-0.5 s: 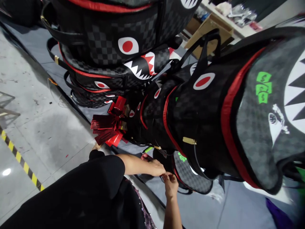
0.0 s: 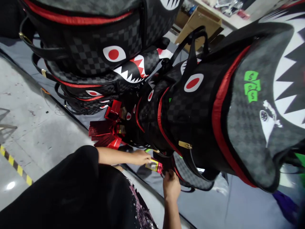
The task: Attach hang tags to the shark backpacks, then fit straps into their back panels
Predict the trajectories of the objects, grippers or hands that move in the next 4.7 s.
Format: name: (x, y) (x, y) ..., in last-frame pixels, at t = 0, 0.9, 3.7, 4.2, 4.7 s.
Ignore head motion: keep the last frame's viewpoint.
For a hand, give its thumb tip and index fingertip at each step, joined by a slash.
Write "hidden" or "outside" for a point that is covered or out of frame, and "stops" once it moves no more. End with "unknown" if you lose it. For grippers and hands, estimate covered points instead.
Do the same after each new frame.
red and yellow hang tag bundle: (155, 166) (148, 160) stops
red, yellow and black hang tag bundle: hidden (108, 133) (113, 136) (113, 138) (114, 139)
left hand: (149, 162)/(149, 161) (118, 117)/(117, 109) (130, 130)/(127, 133) (119, 135)/(125, 130) (123, 134)/(123, 136)
right hand: (168, 172)/(167, 170) (117, 138)/(117, 140) (126, 136)/(128, 137) (127, 134)/(128, 136) (125, 135)/(125, 136)

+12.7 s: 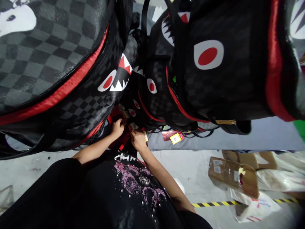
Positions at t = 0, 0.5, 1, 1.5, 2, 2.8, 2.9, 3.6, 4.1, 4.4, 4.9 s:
red, yellow and black hang tag bundle: hidden (133, 130) (136, 133) (138, 135) (134, 134) (141, 130) (142, 131) (142, 135) (139, 139) (140, 135) (142, 128)
left hand: (124, 123)/(126, 121) (121, 119)/(123, 118) (132, 129)/(132, 123) (134, 123)/(139, 121) (141, 123)/(146, 124) (139, 130)/(145, 125) (139, 129)/(145, 124) (142, 130)/(148, 128) (139, 134)/(147, 136) (144, 133)/(146, 135) (144, 122)/(147, 122)
right hand: (132, 135)/(130, 135) (143, 136)/(140, 136) (140, 134)/(138, 136) (145, 128)/(145, 122) (152, 126)/(151, 126) (159, 126)/(160, 127) (159, 126)/(159, 127) (154, 125)/(150, 124) (154, 125)/(152, 124) (155, 126)/(153, 125) (153, 125)/(148, 122)

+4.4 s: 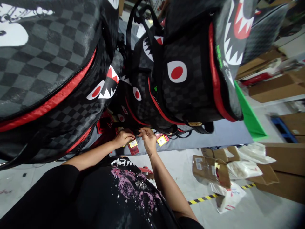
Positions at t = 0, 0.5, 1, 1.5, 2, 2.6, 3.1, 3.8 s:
red, yellow and black hang tag bundle: (129, 139) (131, 132) (130, 133) (129, 133) (129, 135) (128, 132) stops
left hand: (133, 138)/(135, 139) (132, 127)/(135, 127) (130, 129)/(134, 130) (131, 130)/(133, 131) (130, 131)/(131, 131) (130, 128)/(130, 128) (130, 128)/(127, 126) (128, 127)/(127, 126)
right hand: (142, 130)/(140, 129) (141, 129)/(135, 127) (137, 130)/(136, 132) (138, 131)/(134, 132) (135, 132)/(131, 132) (135, 128)/(132, 126) stops

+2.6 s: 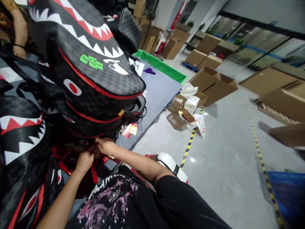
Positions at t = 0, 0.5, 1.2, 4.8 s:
left hand: (95, 148)/(96, 147) (95, 149)/(94, 148) (92, 149)/(92, 147) (107, 155)/(106, 152)

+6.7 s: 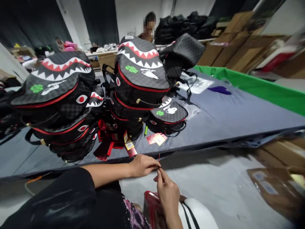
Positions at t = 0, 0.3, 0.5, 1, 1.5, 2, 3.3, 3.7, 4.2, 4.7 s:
red, yellow and black hang tag bundle: hidden hidden hidden hidden hidden (114, 121) (107, 124) (108, 125) (109, 125) (111, 127)
small red tag with string: (158, 170) (134, 166) (127, 161) (117, 119) (121, 120) (122, 119) (118, 118) (117, 119) (116, 120) hidden
left hand: (159, 171)/(162, 169) (132, 149)/(134, 149) (123, 141)/(124, 142) (109, 117)/(113, 116) (112, 116)/(116, 117) (115, 113)/(116, 116) (111, 114)/(114, 114) (111, 114)/(113, 116) (112, 116)/(114, 118) (111, 119)/(113, 120)
right hand: (159, 172)/(157, 170) (135, 154)/(133, 154) (125, 146)/(124, 148) (118, 116)/(119, 112) (119, 116)/(123, 113) (122, 113)/(123, 114) (114, 111)/(115, 113) (114, 110)/(115, 112) (113, 114)/(113, 116) (115, 117)/(114, 120)

